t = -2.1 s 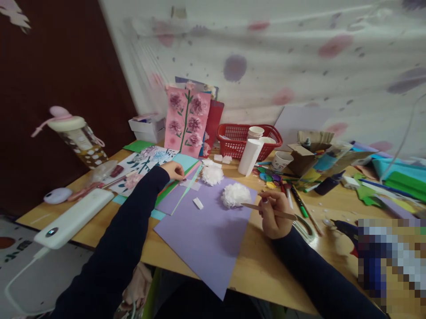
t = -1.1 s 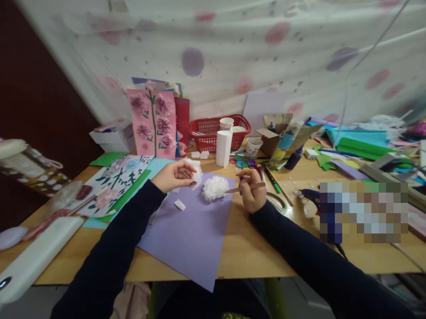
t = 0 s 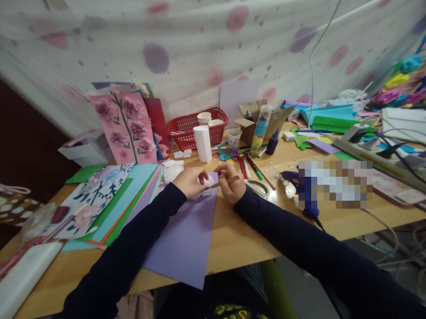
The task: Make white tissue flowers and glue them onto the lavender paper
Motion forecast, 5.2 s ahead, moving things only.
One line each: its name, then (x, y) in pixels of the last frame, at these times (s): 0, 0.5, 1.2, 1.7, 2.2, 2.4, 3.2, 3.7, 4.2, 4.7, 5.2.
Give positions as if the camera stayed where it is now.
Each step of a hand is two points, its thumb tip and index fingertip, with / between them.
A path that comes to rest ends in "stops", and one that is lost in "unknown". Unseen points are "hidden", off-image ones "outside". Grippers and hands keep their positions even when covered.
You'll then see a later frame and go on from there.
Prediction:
wooden craft stick: (225, 182) (220, 183) (229, 176) (227, 178) (223, 182) (224, 178) (223, 178) (221, 183) (218, 186) (219, 179) (223, 179)
white tissue square: hidden hidden hidden (159, 192) (159, 185) (174, 188) (203, 195) (205, 188) hidden hidden hidden
left hand: (206, 187)/(207, 181) (196, 212)/(191, 170) (197, 213)/(192, 173) (155, 185)/(155, 183) (160, 186)/(154, 182) (173, 188)/(167, 182) (202, 195)/(202, 188) (202, 186)/(205, 180) (194, 212)/(188, 174) (195, 212)/(186, 172) (192, 216)/(188, 176)
right hand: (219, 175)/(216, 173) (216, 177)/(210, 175) (224, 170)/(223, 167) (223, 171)/(222, 168) (218, 176)/(216, 174) (221, 173)/(217, 171) (220, 172)/(216, 170) (218, 177)/(213, 175) (212, 179)/(207, 177) (214, 173)/(213, 170) (218, 172)/(219, 169)

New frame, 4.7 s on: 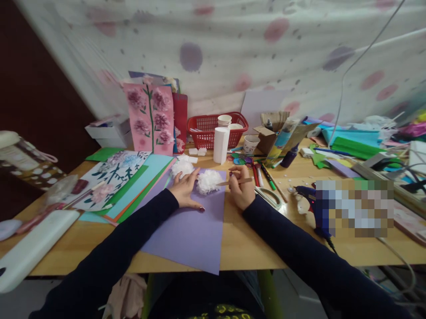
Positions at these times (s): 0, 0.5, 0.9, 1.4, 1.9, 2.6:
wooden craft stick: (234, 182) (239, 182) (242, 184) (249, 180) (257, 176) (255, 169)
lavender paper sheet: (190, 222) (190, 222) (194, 225) (199, 231) (198, 223) (198, 223)
large white tissue flower: (210, 181) (210, 181) (213, 186) (221, 194) (224, 195) (224, 195)
small white tissue flower: (182, 167) (182, 167) (186, 168) (194, 172) (200, 174) (200, 174)
left hand: (204, 208)/(201, 169) (202, 212)/(202, 173) (204, 216)/(205, 173) (209, 226)/(213, 178) (184, 172)/(187, 170) (183, 171)/(180, 167)
right hand: (231, 175)/(230, 171) (236, 174)/(236, 171) (236, 176)/(236, 174) (243, 170)/(245, 170) (249, 168)/(251, 167) (246, 158)/(248, 162)

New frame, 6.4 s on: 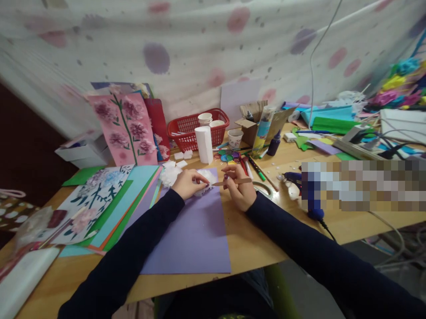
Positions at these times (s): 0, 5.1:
wooden craft stick: (232, 182) (183, 217)
left hand: (206, 184)/(208, 183) (183, 185)/(197, 198)

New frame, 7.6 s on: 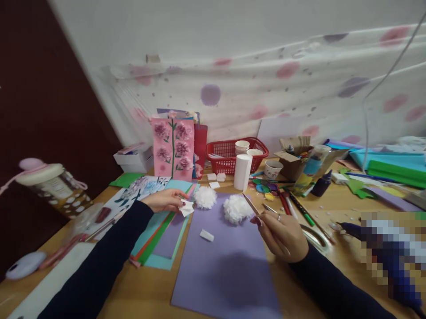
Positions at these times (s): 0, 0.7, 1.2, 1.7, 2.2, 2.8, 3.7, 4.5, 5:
wooden craft stick: (261, 217) (254, 222) (252, 215) (237, 234) (237, 240) (244, 239) (267, 268) (256, 260) (266, 256)
white tissue square: hidden hidden (186, 200) (204, 225) (199, 265) (190, 237) stops
folded white tissue piece: (207, 236) (207, 236) (207, 236) (207, 236) (207, 236) (204, 243) (237, 252) (230, 254) (233, 248)
left hand: (186, 204)/(189, 198) (186, 209)/(184, 210) (187, 198)/(183, 200) (207, 219)/(201, 220) (203, 256)/(201, 250) (205, 259)/(207, 251) (238, 256)/(231, 234) (230, 263)/(233, 244) (229, 248)/(223, 249)
right hand: (261, 223)/(254, 227) (254, 227)/(249, 232) (253, 222)/(245, 224) (218, 233)/(232, 237) (229, 248)/(230, 250) (238, 259)/(235, 264) (246, 263)/(253, 267) (240, 262)/(249, 269) (248, 252)/(256, 258)

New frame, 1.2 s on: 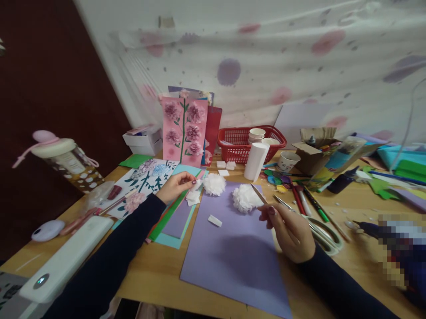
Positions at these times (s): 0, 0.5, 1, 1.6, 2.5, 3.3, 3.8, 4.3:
wooden craft stick: (268, 205) (252, 223) (251, 228) (259, 228) (283, 258) (270, 250) (281, 247) (282, 250)
white tissue square: (198, 184) (218, 211) (210, 247) (202, 221) stops
folded white tissue piece: (215, 221) (215, 221) (215, 221) (213, 227) (249, 239) (240, 240) (242, 235) (249, 240)
left hand: (198, 183)/(193, 184) (220, 205)/(212, 206) (213, 240)/(211, 234) (215, 242)/(217, 235) (252, 244)/(244, 222) (242, 249)/(245, 231) (239, 235)/(233, 235) (242, 234)/(240, 238)
right hand: (268, 213)/(258, 213) (232, 220)/(245, 225) (241, 235)/(243, 237) (251, 246)/(248, 250) (260, 251)/(268, 256) (252, 249)/(262, 257) (261, 241)/(269, 248) (261, 245)/(275, 254)

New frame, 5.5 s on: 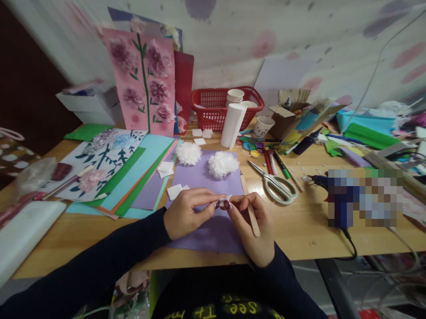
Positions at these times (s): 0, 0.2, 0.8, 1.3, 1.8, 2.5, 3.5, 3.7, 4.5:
wooden craft stick: (250, 209) (250, 210) (254, 201) (247, 207) (251, 207) (255, 207) (247, 184) (245, 181) (237, 176)
folded white tissue piece: (223, 201) (221, 200) (223, 203) (216, 204) (220, 204) (221, 201) (232, 181) (231, 177) hidden
left hand: (216, 203)/(228, 202) (212, 196)/(219, 198) (213, 195)/(204, 195) (219, 212)/(208, 207) (221, 216)/(206, 209) (213, 193)/(212, 197) (229, 172)/(226, 173) (227, 170)/(225, 171) (221, 185)/(214, 148)
right hand: (230, 205)/(242, 211) (229, 205)/(241, 211) (231, 202)/(244, 208) (228, 207)/(240, 210) (227, 205)/(245, 209) (233, 200)/(246, 208) (256, 185)/(245, 191) (251, 179)/(242, 186) (239, 174)/(241, 185)

